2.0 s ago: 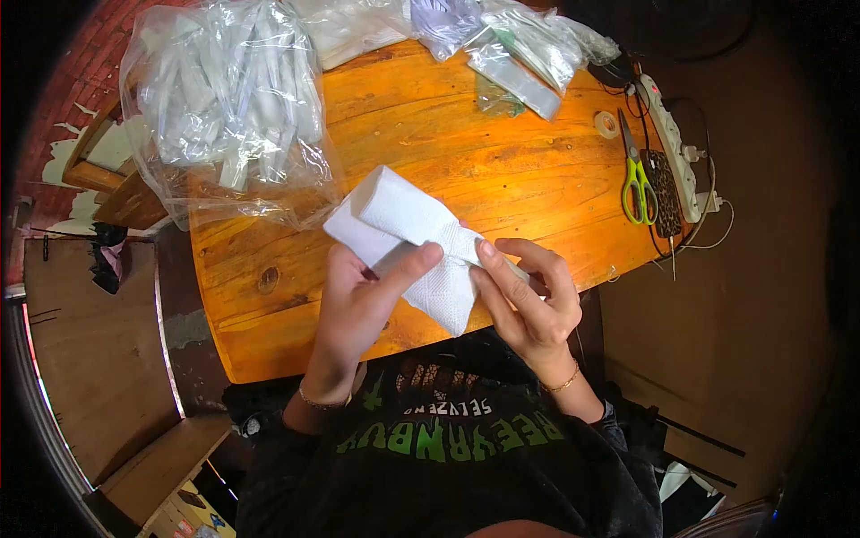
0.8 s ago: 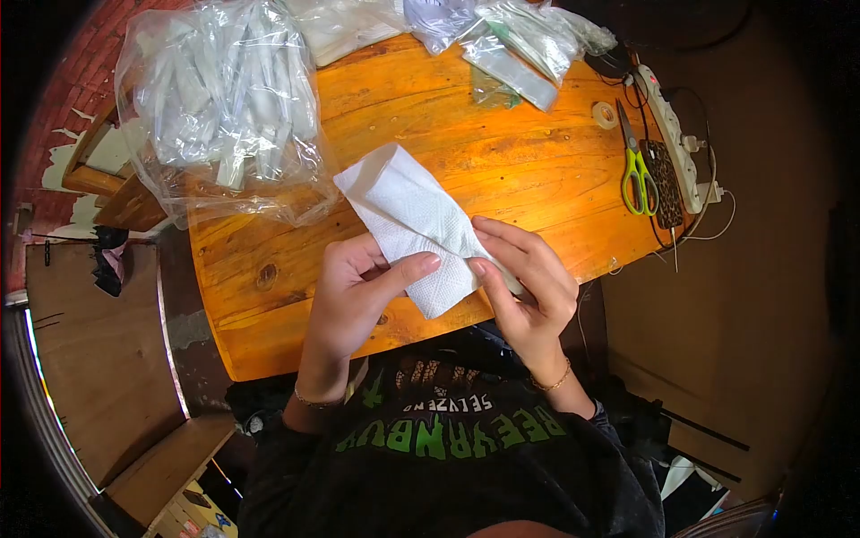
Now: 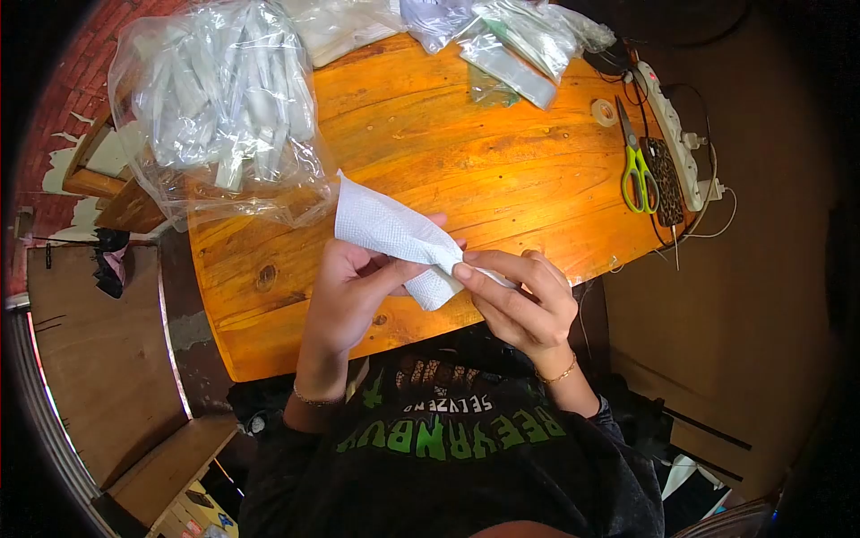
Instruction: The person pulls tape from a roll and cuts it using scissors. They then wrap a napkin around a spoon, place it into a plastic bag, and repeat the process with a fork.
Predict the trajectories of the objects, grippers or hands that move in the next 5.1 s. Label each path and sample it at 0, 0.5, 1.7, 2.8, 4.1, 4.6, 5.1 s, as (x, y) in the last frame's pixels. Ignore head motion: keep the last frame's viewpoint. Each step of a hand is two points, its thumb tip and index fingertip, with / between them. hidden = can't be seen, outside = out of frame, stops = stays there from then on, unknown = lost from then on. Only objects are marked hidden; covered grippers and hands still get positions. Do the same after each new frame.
white napkin-wrapped utensil: (414, 242) (415, 236) (433, 221) (529, 296) (485, 212) (479, 212) (480, 229)
left hand: (422, 262)/(438, 225) (419, 267)/(433, 244) (439, 248)/(443, 225) (504, 351)/(528, 341) (495, 238)/(500, 209) (517, 218)/(523, 206) (408, 104)/(413, 94)
right hand: (471, 283)/(459, 270) (470, 280)/(462, 269) (480, 262)/(487, 242) (553, 302)/(497, 265) (515, 260)/(491, 264) (503, 257)/(485, 263) (502, 268)/(487, 280)

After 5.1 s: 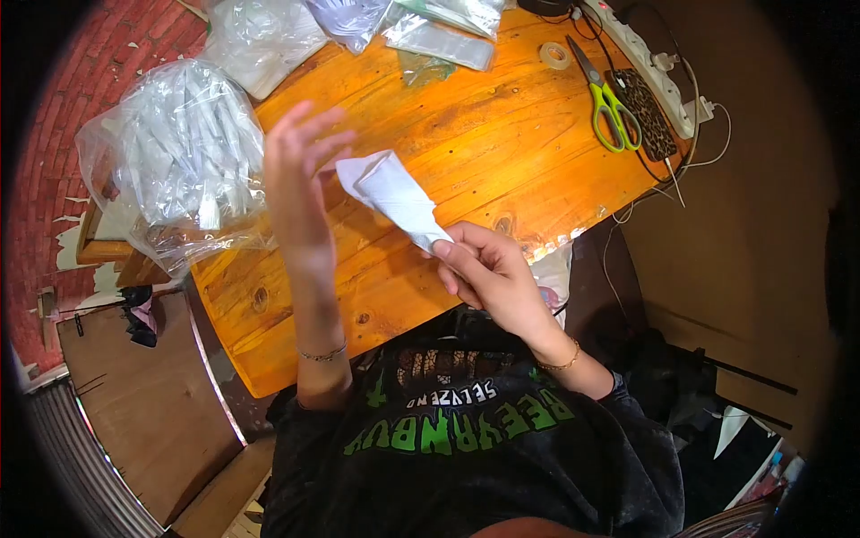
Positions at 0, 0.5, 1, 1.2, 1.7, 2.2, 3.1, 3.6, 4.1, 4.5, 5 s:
white napkin-wrapped utensil: (410, 213) (410, 189) (311, 159) (325, 154) (494, 55) (585, 79) (572, 78) (489, 58) (538, 68) (494, 37) (462, 22)
clear plastic sleeve: hidden hidden hidden hidden hidden hidden outside (320, 128) hidden hidden hidden
left hand: (289, 123)/(312, 107) (434, 200)/(473, 208) (323, 160)/(344, 127) (340, 159)/(366, 126) (386, 63)/(389, 39) (390, 8)/(391, 2) outside (315, 27)/(317, 41) outside/(388, 1) outside outside
right hand: (441, 247)/(432, 262) (443, 237)/(427, 238) (385, 187)/(386, 181) (374, 194)/(358, 177) (488, 96)/(478, 90) (575, 99)/(572, 102) (561, 103)/(557, 103) (478, 100)/(471, 94) (526, 104)/(519, 97) (490, 58)/(488, 65) (459, 52)/(464, 56)

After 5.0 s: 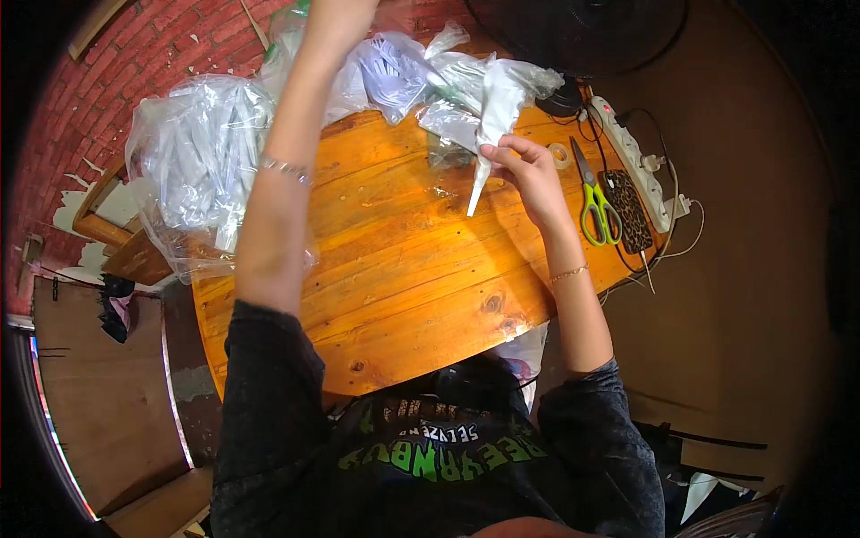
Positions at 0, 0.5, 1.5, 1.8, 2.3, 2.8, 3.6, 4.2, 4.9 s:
white napkin-wrapped utensil: (494, 125) (468, 156) (597, 131) (590, 131) (614, 109) (516, 101) (472, 99) (458, 98) (426, 132)
clear plastic sleeve: hidden (353, 261) (401, 207) (404, 215) (407, 221) (408, 236) (401, 226) (401, 244) (398, 248)
left hand: outside (407, 208)/(418, 221) (402, 192)/(415, 176) (396, 193)/(405, 185) (406, 211)/(404, 194) (414, 225)/(411, 204) (389, 196)/(399, 183) (422, 222)/(398, 158) (411, 213)/(385, 151)
right hand: (488, 150)/(490, 154) (453, 201)/(448, 193) (580, 151)/(568, 130) (580, 146)/(572, 126) (611, 121)/(587, 79) (507, 139)/(484, 94) (458, 136)/(475, 128) (439, 140)/(458, 137) (417, 178)/(424, 158)

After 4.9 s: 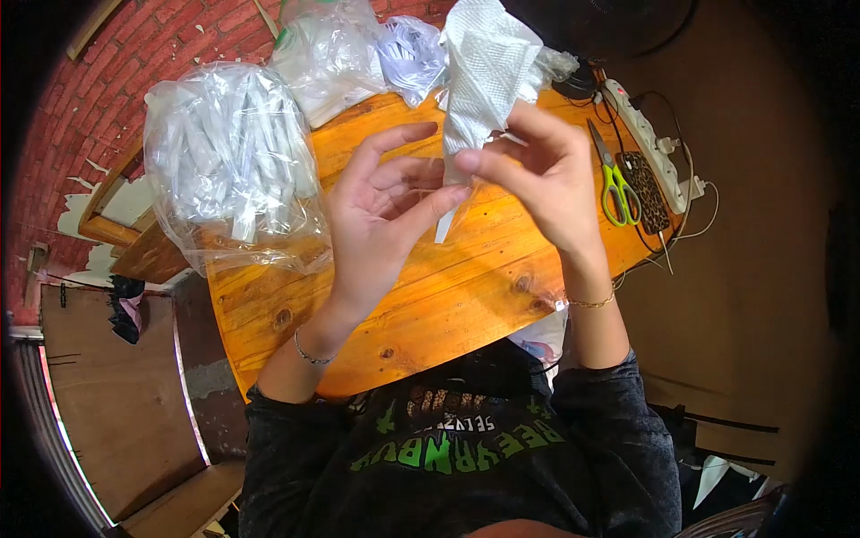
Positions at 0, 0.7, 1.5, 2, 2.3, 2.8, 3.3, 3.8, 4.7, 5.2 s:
white napkin-wrapped utensil: (474, 108) (467, 163) (450, 168) (442, 171) (435, 183) (431, 204) (427, 217) (440, 151) (438, 192) (444, 199)
clear plastic sleeve: (446, 226) (451, 230) (434, 233) (426, 229) (427, 230) (424, 244) (423, 254) (440, 175) (441, 192) (448, 188)
left hand: (460, 189)/(428, 127) (461, 190)/(427, 128) (461, 184)/(445, 132) (456, 188)/(462, 160) (449, 183)/(451, 155) (454, 186)/(454, 158) (446, 184)/(448, 159) (475, 200)/(476, 166) (474, 201)/(484, 181) (483, 209)/(485, 190)
right hand: (467, 154)/(471, 134) (484, 104)/(469, 90) (477, 103)/(461, 90) (471, 105)/(460, 87) (462, 122)/(446, 108) (455, 151)/(440, 137) (467, 180)/(470, 163) (485, 135)/(486, 117) (492, 114)/(479, 99) (506, 126)/(506, 111)

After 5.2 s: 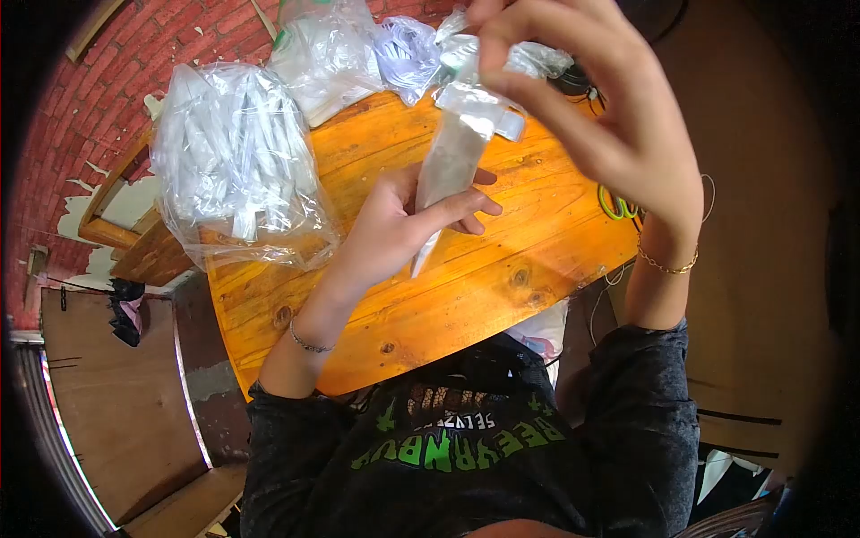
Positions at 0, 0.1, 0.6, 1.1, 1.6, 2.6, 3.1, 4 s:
white napkin-wrapped utensil: (442, 186) (438, 208) (497, 258) (491, 232) (499, 224) (478, 248) (478, 242) (491, 248)
clear plastic sleeve: (446, 175) (445, 185) (502, 232) (495, 213) (496, 205) (479, 251) (479, 244) (493, 251)
left hand: (481, 197)/(482, 181) (483, 199)/(484, 183) (526, 248)/(527, 263) (518, 236)/(520, 253) (476, 197)/(473, 173) (447, 200)/(450, 190) (475, 217)/(478, 192) (486, 230)/(485, 212)
right hand: (500, 110)/(499, 95) (488, 105)/(490, 85) (522, 118)/(526, 115) (539, 101)/(514, 107) (509, 187)/(498, 178) (506, 206)/(498, 200) (510, 195)/(504, 191) (598, 303)/(592, 303)

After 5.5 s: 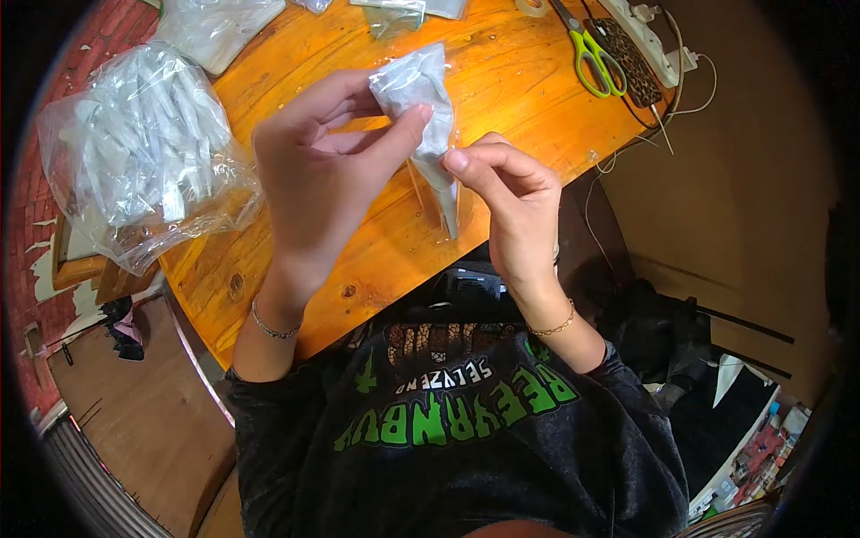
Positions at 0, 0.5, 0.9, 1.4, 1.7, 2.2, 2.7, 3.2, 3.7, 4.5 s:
white napkin-wrapped utensil: (427, 137) (431, 135) (425, 140) (420, 140) (418, 142) (414, 164) (415, 169) (435, 184) (401, 179) (302, 317)
clear plastic sleeve: (429, 140) (432, 138) (427, 142) (422, 143) (419, 145) (416, 168) (417, 174) (435, 187) (401, 179) (302, 317)
left hand: (418, 112)/(401, 89) (425, 125)/(409, 90) (420, 133)/(403, 90) (408, 132)/(399, 88) (401, 133)/(385, 84) (398, 152)/(382, 93) (406, 154)/(388, 94) (419, 156)/(412, 115) (369, 181)/(385, 146) (315, 362)/(313, 354)
right hand: (443, 163)/(447, 162) (434, 148)/(440, 163) (434, 154)/(435, 165) (447, 159)/(419, 178) (483, 185)/(476, 195) (416, 172)/(408, 175) (421, 223)/(408, 175) (419, 216)/(411, 167) (468, 217)/(462, 125) (192, 176)/(197, 153)

